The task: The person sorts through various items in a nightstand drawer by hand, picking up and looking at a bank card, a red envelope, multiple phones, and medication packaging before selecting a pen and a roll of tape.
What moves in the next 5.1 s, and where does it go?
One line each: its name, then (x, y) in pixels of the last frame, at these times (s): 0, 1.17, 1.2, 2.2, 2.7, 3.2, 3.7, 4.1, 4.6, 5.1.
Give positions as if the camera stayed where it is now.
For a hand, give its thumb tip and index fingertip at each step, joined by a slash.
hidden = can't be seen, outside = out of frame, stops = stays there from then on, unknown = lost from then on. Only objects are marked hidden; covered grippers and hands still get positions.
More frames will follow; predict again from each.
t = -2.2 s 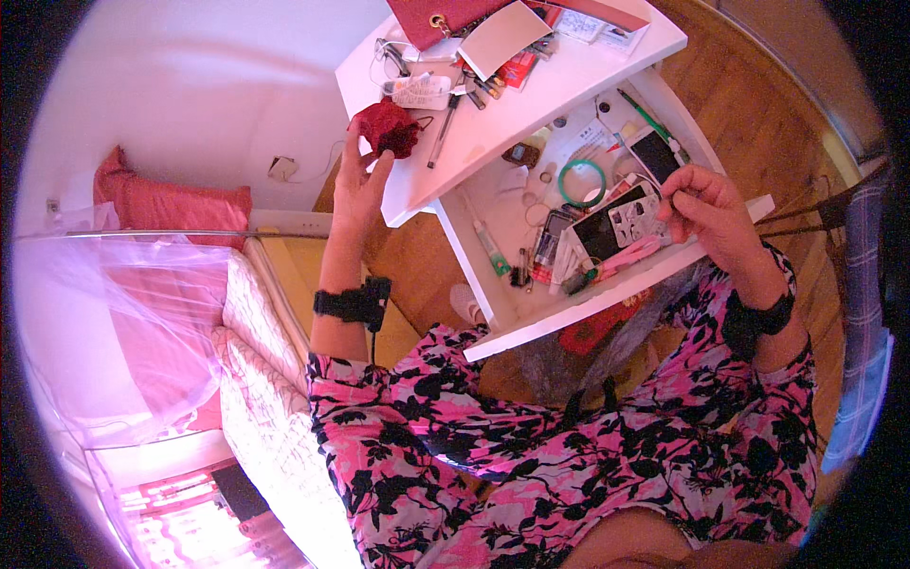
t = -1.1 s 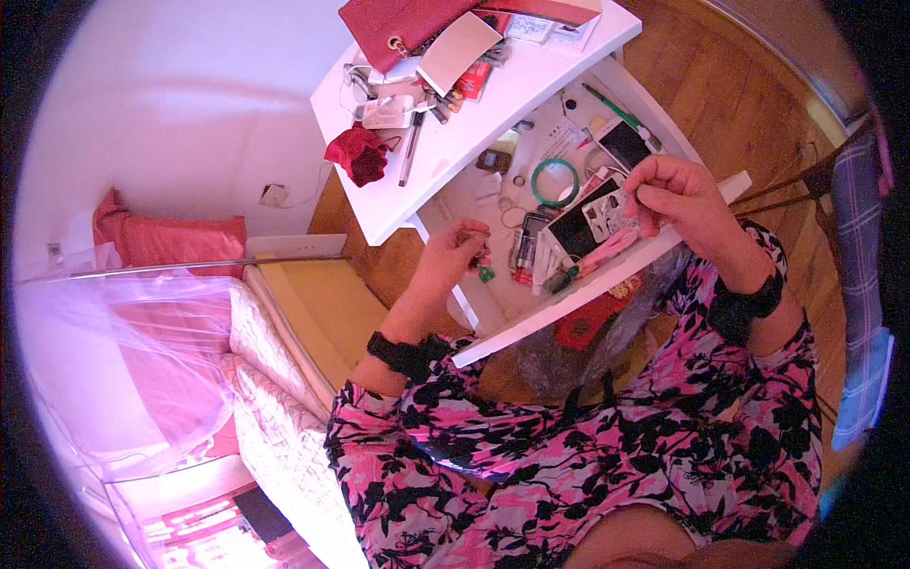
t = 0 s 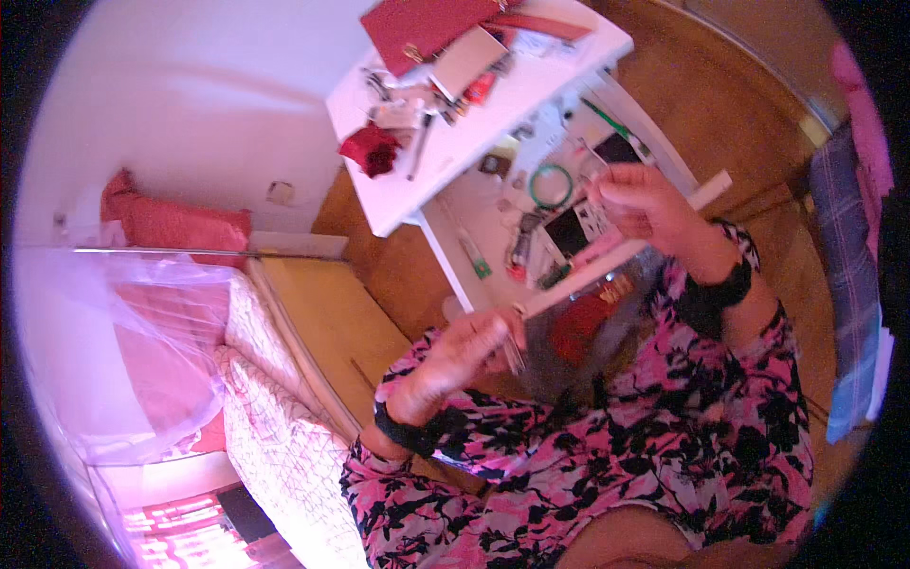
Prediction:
black pom-pom accessory with beads: (510, 351) (557, 374) (557, 374) (537, 367) (507, 383) (494, 387) (527, 370) (554, 360) (556, 364) (562, 356)
small dark trinket: hidden (612, 212) (611, 212) (584, 298) (567, 341) hidden hidden hidden hidden hidden
left hand: (503, 321)/(518, 348) (557, 377)/(561, 325) (556, 378)/(560, 324) (526, 341)/(550, 307) (507, 364)/(520, 317) (491, 355)/(508, 335) (521, 350)/(539, 329) (562, 361)/(549, 318) (564, 362)/(537, 318) (555, 359)/(557, 347)
right hand: (605, 188)/(597, 199) (630, 152)/(577, 178) (631, 151)/(575, 178) (604, 233)/(577, 223) (568, 321)/(549, 329) (568, 341)/(562, 335) (562, 353)/(555, 342) (565, 347)/(567, 328) (562, 350)/(563, 343) (576, 335)/(577, 335)

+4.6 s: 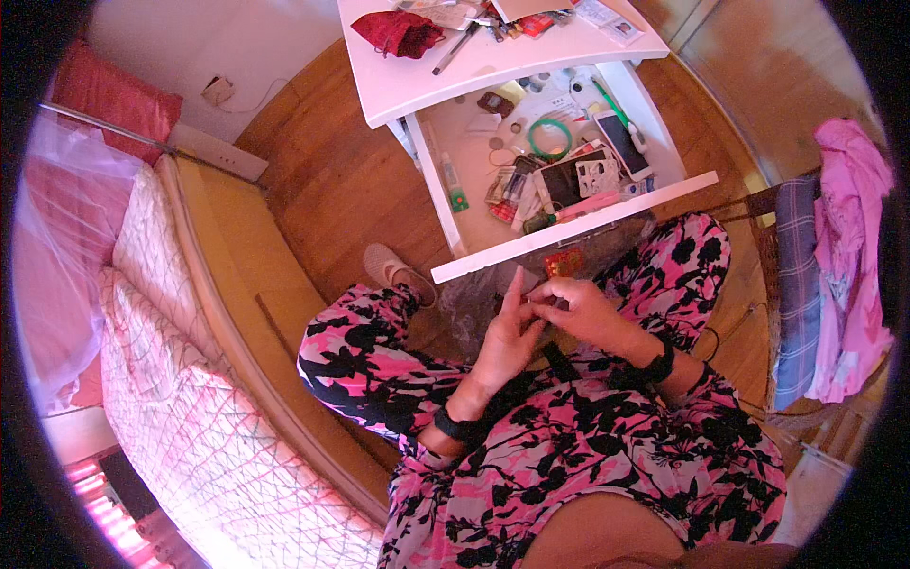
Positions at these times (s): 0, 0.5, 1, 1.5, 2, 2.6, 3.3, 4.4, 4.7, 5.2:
black pom-pom accessory with beads: (540, 319) (545, 312) (563, 307) (532, 321) hidden hidden hidden hidden hidden hidden
white and gold smartphone: (570, 181) (570, 181) (570, 181) (570, 181) (569, 181) (574, 134) (521, 295) (532, 304) (523, 314) (437, 298)
white smartphone: (621, 144) (621, 144) (621, 144) (621, 144) (621, 144) (621, 144) (615, 141) (622, 104) (545, 264) (455, 296)
left hand: (540, 321)/(515, 270) (529, 318)/(532, 305) (540, 318)/(541, 306) (522, 311)/(522, 305) (531, 316)/(526, 300) (549, 343)/(559, 312) (504, 287)/(545, 273) (510, 291)/(555, 269) (487, 302)/(539, 275) (411, 288)/(479, 254)
right hand: (540, 307)/(538, 302) (557, 293)/(554, 294) (559, 283)/(554, 289) (550, 319)/(546, 305) (579, 176)/(573, 159) (606, 148)/(609, 131) (617, 159)/(635, 147) (663, 125)/(670, 117) (591, 328)/(582, 301) (498, 330)/(492, 305)

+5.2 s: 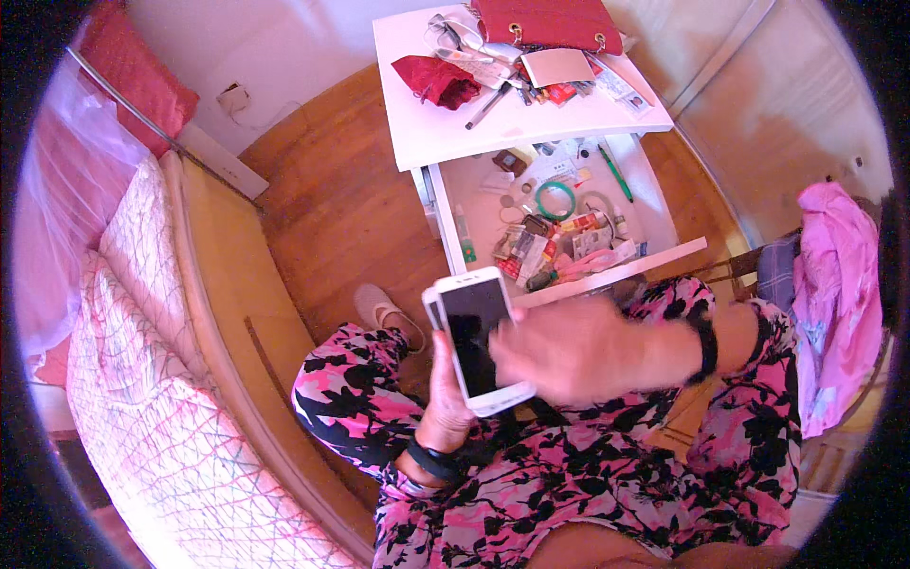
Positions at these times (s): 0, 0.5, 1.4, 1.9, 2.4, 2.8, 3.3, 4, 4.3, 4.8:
white and gold smartphone: (458, 341) (438, 335) (438, 334) (433, 353) (206, 466) (200, 486) (207, 477) stops
white smartphone: (482, 340) (433, 326) (443, 327) (438, 346) (205, 463) (201, 482) (206, 476) stops
red keypad phone: (525, 249) (525, 249) (552, 197) (430, 347) (202, 463) (197, 481) stops
silver pill blister pack: (591, 242) (591, 242) (591, 242) (591, 242) (591, 242) (591, 242) (591, 242) (499, 244) (454, 247) (470, 269)
pink strap keychain with heart: (589, 263) (589, 263) (589, 263) (589, 263) (589, 263) (589, 263) (589, 263) (577, 272) (573, 276) (580, 214)
left hand: (430, 330)/(492, 303) (383, 324)/(435, 283) (405, 338)/(451, 286) (435, 358)/(449, 319) (196, 467)/(194, 446) (185, 476)/(191, 469) (291, 345)/(288, 317) (504, 215)/(510, 202) (445, 216)/(459, 206) (471, 236)/(485, 227)
right hand: (517, 373)/(515, 350) (549, 228)/(515, 214) (588, 215)/(585, 223) (469, 379)/(465, 343) (528, 407)/(506, 374) (650, 228)/(644, 214) (608, 238)/(602, 233) (537, 243)/(542, 243) (588, 274)/(589, 261) (596, 223)/(601, 227)

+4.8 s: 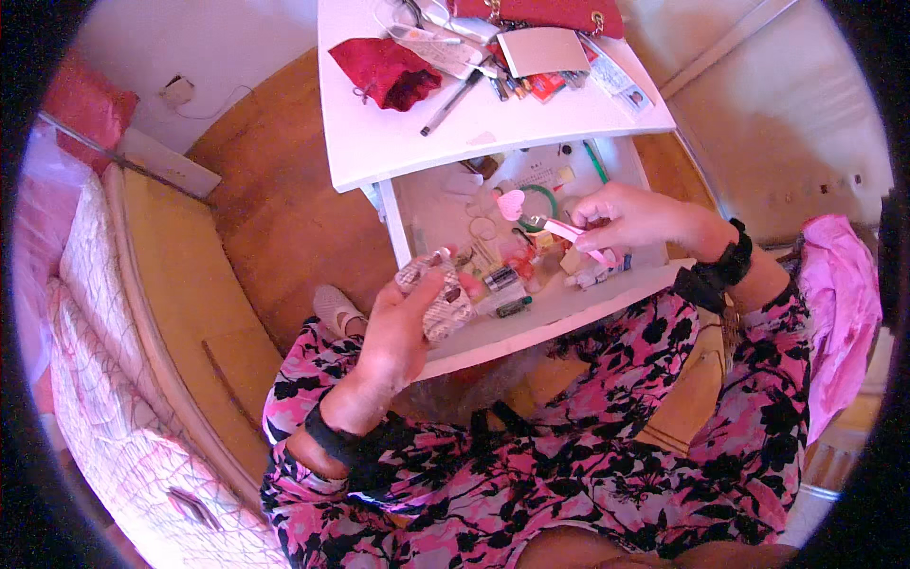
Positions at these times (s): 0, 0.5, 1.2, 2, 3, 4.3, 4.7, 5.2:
silver pill blister pack: (435, 296) (486, 300) (449, 289) (401, 270) (436, 277) hidden hidden hidden
pink strap keychain with heart: (564, 232) (542, 276) (554, 274) (490, 387) hidden hidden hidden hidden
left hand: (433, 268)/(452, 253) (496, 291)/(519, 292) (467, 297)/(472, 285) (360, 239)/(413, 236) (386, 262)/(411, 259) (408, 272)/(426, 281) (421, 280)/(433, 287) (439, 273)/(454, 277)
right hand: (583, 246)/(588, 249) (555, 288)/(549, 295) (601, 285)/(593, 301) (498, 392)/(503, 395) (463, 317)/(457, 311) (595, 234)/(591, 225) (577, 229)/(571, 217) (585, 231)/(585, 221)

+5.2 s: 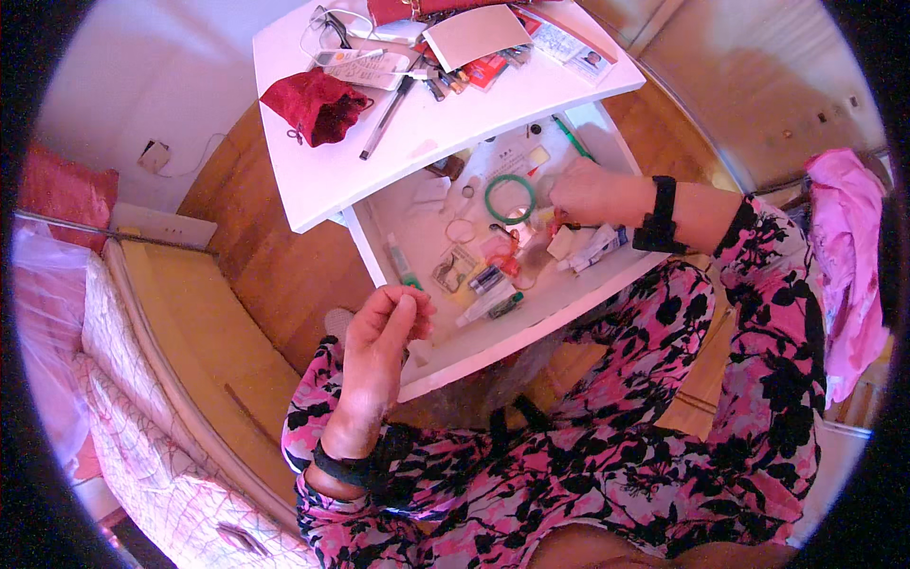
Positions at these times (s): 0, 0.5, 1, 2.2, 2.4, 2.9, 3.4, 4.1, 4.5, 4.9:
orange and white ointment tube: (542, 220) (427, 294) (408, 335) (474, 327) (481, 332) (480, 322) (474, 313) (471, 311) stops
orange ribbon: (510, 240) (366, 280) (390, 251) (448, 259) (447, 260) hidden hidden hidden hidden hidden
white ointment tube with red shoulder: (485, 303) hidden hidden (487, 254) (491, 254) (460, 249) (441, 246) (433, 245) (432, 245) (420, 248)
white ointment tube with teal print: hidden hidden hidden (529, 193) (535, 226) (500, 249) (484, 222) (482, 223) (482, 227) (489, 242)
left hand: (405, 299)/(423, 299) (403, 284)/(412, 256) (387, 273)/(418, 261) (506, 267)/(512, 259) (495, 254)/(516, 260) (497, 257)/(503, 253) (469, 243)/(482, 236) (464, 245)/(470, 229) (464, 245)/(469, 233) (444, 239)/(468, 229)
right hand: (572, 214)/(570, 203) (450, 320)/(465, 306) (482, 306)/(481, 299) (542, 194)/(538, 197) (549, 226)/(558, 217) (539, 241)/(538, 229) (525, 259)/(516, 246) (526, 258)/(520, 249) (528, 256)/(518, 243) (543, 242)/(528, 230)

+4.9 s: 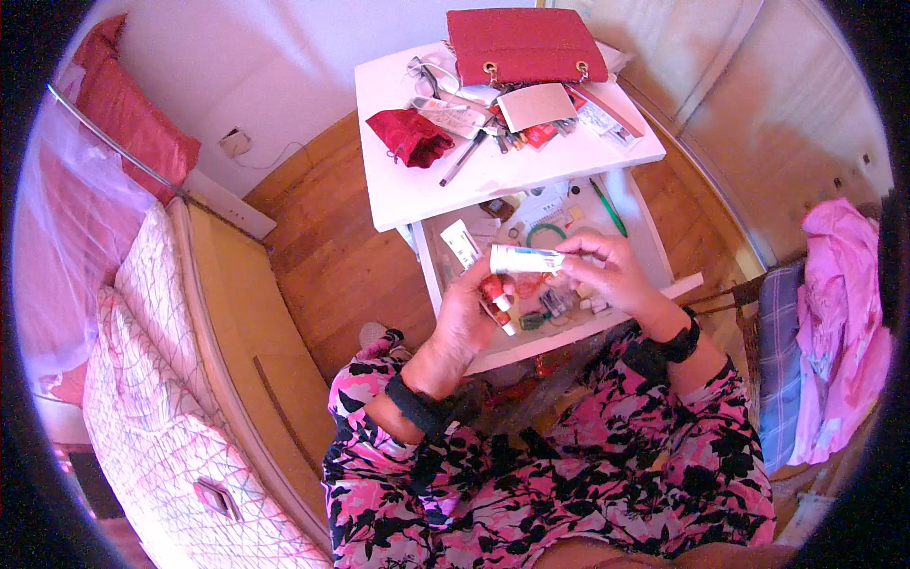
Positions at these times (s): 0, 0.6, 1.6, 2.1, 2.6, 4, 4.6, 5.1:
orange and white ointment tube: (499, 314) (501, 337) (455, 335) (456, 339) (458, 343) (435, 334) (450, 359) (466, 352)
white ointment tube with red shoulder: (472, 260) (504, 277) (430, 281) (430, 283) (433, 287) (401, 281) (421, 301) (434, 299)
white ointment tube with teal print: (526, 260) (521, 306) (461, 307) (460, 309) (464, 310) (431, 298) (448, 324) (460, 316)
white and dark blue tube: hidden hidden (608, 300) (608, 300) (598, 299) (541, 427) hidden hidden
red and white tube: hidden hidden (606, 288) (607, 291) (604, 293) (553, 405) (552, 389) (517, 343)
left hand: (493, 252)/(511, 250) (531, 294)/(534, 286) (462, 293)/(472, 278) (463, 295)/(473, 278) (469, 295)/(476, 280) (433, 282)/(442, 267) (456, 307)/(463, 304) (477, 310)/(482, 307)
right hand: (565, 265)/(555, 256) (563, 269)/(548, 250) (619, 293)/(622, 289) (625, 297)/(622, 291) (629, 301)/(625, 287) (547, 427)/(564, 433) (541, 407)/(553, 420) (572, 259)/(574, 264)

